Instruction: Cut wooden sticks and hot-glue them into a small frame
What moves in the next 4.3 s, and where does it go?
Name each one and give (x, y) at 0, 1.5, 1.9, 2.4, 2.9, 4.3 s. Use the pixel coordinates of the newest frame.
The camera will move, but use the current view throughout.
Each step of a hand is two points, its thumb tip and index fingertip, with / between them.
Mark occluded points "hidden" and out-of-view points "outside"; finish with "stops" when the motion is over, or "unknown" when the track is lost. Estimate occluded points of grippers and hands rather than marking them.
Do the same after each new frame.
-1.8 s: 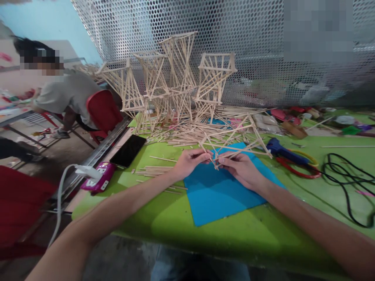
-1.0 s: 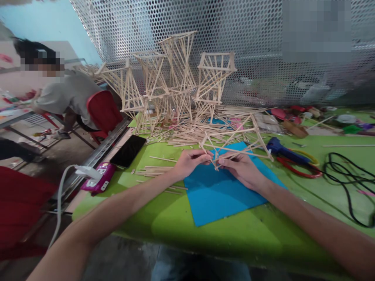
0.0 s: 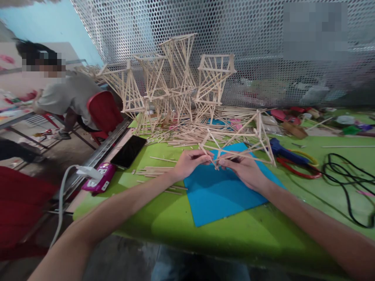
small wooden stick frame: (240, 142) (258, 149) (259, 149) (259, 148) (260, 149) (257, 149)
left hand: (212, 158)/(213, 156) (218, 169)/(217, 169) (217, 171)/(217, 169) stops
right hand: (219, 161)/(219, 162) (225, 173)/(226, 175) stops

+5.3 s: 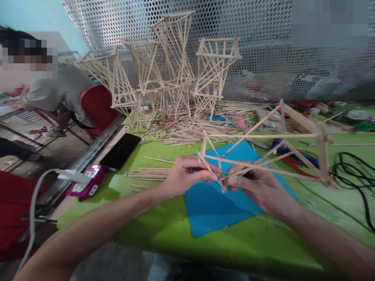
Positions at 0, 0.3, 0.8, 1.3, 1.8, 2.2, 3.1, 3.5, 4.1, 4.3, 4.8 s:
small wooden stick frame: (267, 150) (267, 150) (267, 149) (266, 149) (265, 149) (265, 149) (249, 139) stops
left hand: (218, 178)/(217, 176) (217, 179)/(218, 176) (217, 178)/(217, 175) (217, 178)/(217, 175) (217, 177)/(217, 176) (217, 176)/(216, 175) (213, 163)/(213, 158) stops
right hand: (227, 180)/(229, 184) (227, 180)/(230, 184) (227, 180)/(229, 184) (227, 179)/(228, 182) (227, 179)/(228, 183) (226, 178)/(228, 181) (224, 164)/(223, 164) stops

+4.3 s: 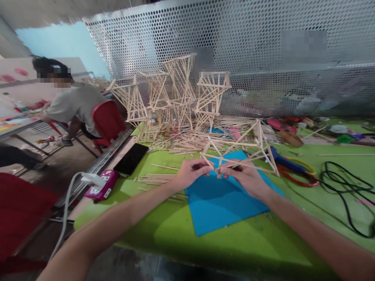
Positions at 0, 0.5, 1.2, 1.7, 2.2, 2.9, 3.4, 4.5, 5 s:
left hand: (213, 169)/(213, 166) (213, 169)/(213, 165) (212, 167)/(212, 167) (213, 168)/(212, 168) (212, 169)/(212, 168) (212, 169)/(211, 168) (213, 169)/(212, 168) (208, 160)/(209, 159) (165, 125)/(152, 113)

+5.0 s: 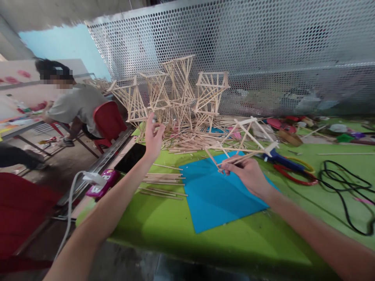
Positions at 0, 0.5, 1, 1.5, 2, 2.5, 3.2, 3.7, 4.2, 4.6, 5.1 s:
left hand: (164, 125)/(152, 113) (184, 141)/(185, 123) (184, 142)/(182, 127) (208, 161)/(211, 166) (211, 163)/(212, 164) (211, 165)/(212, 166) (210, 165)/(212, 165) (211, 165)/(212, 165) (211, 165)/(212, 165) (211, 165)/(212, 166) (210, 166)/(212, 168)

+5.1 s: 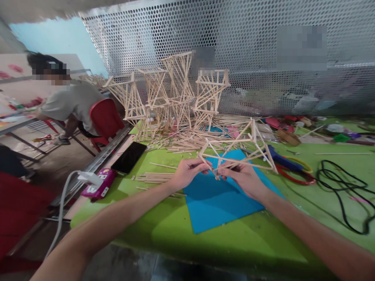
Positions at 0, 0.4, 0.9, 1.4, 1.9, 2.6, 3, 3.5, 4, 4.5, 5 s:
small wooden stick frame: (238, 149) (238, 149) (230, 144) (233, 145) (233, 145) (219, 142) (219, 143) (215, 139) (216, 143) (227, 148) (230, 147)
left hand: (209, 165)/(211, 168) (209, 164)/(211, 166) (204, 156)/(206, 158) (203, 157)/(206, 160) (204, 158)/(207, 161) (196, 151)/(198, 154) (196, 151)/(199, 154) (189, 138)/(194, 142) (188, 148)/(191, 149) (190, 160)/(193, 165) (192, 163)/(193, 168)
right hand: (219, 170)/(219, 172) (219, 169)/(219, 171) (236, 153)/(233, 151) (244, 152)/(241, 151) (245, 150)/(242, 151) (249, 148)/(254, 133) (246, 150)/(243, 147) (237, 151)/(235, 148) (244, 158)/(238, 155) (255, 161)/(249, 157) (258, 159)/(252, 155)

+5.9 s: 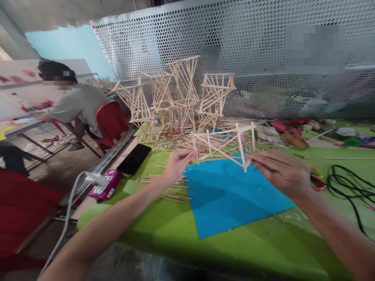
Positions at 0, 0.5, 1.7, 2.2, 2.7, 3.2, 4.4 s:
small wooden stick frame: (223, 146) (219, 151) (216, 145) (222, 140) (217, 143) (218, 144) (206, 139)
left hand: (198, 152)/(200, 155) (194, 150)/(196, 154) (192, 148)/(192, 147) (186, 142)/(187, 147) (194, 148)/(197, 148) (194, 147)/(196, 149) (185, 140)/(186, 145)
right hand: (253, 162)/(245, 157) (243, 171)/(234, 166) (237, 163)/(234, 160) (246, 156)/(244, 153) (244, 161)/(239, 157) (242, 162)/(235, 158) (230, 158)/(219, 153)

